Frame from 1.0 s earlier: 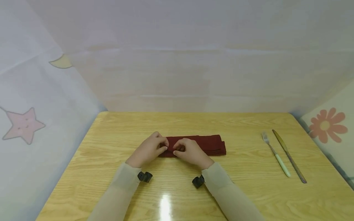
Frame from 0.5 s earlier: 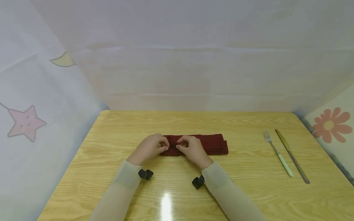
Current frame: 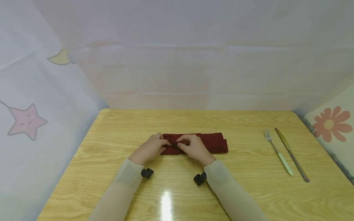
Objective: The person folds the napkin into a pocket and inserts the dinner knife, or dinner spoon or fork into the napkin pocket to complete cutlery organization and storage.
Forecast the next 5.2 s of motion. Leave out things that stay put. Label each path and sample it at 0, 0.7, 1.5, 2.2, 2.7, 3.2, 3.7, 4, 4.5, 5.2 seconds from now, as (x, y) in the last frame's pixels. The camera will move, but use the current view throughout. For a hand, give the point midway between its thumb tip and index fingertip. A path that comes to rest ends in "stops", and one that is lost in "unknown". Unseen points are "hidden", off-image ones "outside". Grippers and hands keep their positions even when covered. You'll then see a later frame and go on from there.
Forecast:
right hand: (172, 144) (170, 146) (170, 150) (169, 152) (170, 154) (169, 155) (170, 154) (171, 155) (171, 154) (203, 145)

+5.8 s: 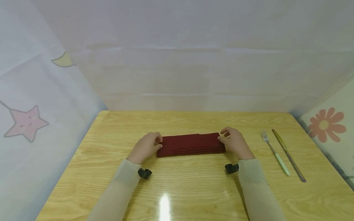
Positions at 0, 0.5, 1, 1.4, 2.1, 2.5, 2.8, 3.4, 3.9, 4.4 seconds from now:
dark red cloth napkin: (190, 144) (190, 144) (190, 145) (190, 145) (190, 140) (192, 136) (190, 140) (189, 147) (189, 147) (186, 146)
left hand: (157, 145) (158, 140) (159, 142) (159, 142) (157, 139) (157, 138) (154, 142) (155, 146) (162, 144) (162, 147)
right hand: (215, 136) (214, 141) (213, 143) (213, 142) (214, 138) (215, 135) (214, 137) (213, 143) (206, 148) (201, 147)

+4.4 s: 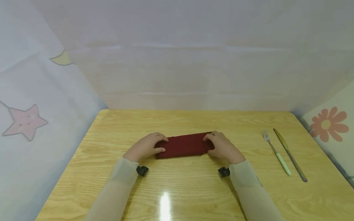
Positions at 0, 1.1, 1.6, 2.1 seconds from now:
left hand: (162, 146) (172, 157) (172, 156) (171, 151)
right hand: (201, 147) (196, 139) (192, 139) (192, 138)

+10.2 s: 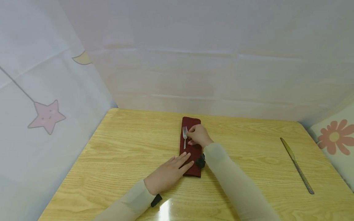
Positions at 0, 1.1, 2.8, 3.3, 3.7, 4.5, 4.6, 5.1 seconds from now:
iridescent dinner knife: (296, 165) (296, 165) hidden hidden (289, 155) (278, 157) stops
right hand: (182, 134) (195, 128) unknown

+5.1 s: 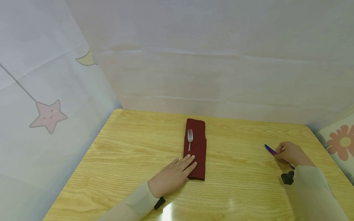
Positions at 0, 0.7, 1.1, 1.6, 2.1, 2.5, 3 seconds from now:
iridescent dinner knife: (284, 160) (278, 149) (265, 139) (247, 126) (232, 123) (220, 122) hidden
right hand: (272, 155) (263, 137) (254, 124) (246, 114) (236, 110) (226, 111) unknown

